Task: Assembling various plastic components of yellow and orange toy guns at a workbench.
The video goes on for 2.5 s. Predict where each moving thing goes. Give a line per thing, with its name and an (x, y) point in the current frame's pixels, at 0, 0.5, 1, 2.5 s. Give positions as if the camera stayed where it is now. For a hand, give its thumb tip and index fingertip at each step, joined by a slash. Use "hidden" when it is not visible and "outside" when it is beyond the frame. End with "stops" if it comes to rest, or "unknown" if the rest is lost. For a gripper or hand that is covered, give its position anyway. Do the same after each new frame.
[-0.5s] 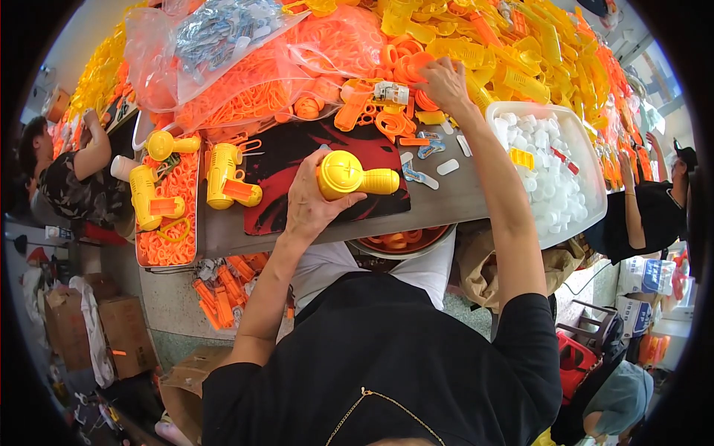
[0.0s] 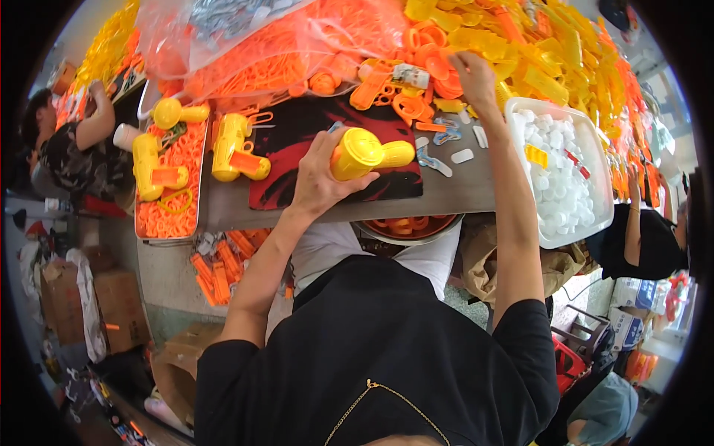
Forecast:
round orange plastic cap: (453, 76) (373, 151) (376, 151) hidden
left hand: (372, 176)/(350, 131) (378, 179)/(362, 125) (374, 178)/(368, 128) (365, 185)/(351, 133)
right hand: (442, 61)/(442, 64) (379, 132)/(373, 122) (369, 174)/(373, 126) (424, 72)/(430, 56)

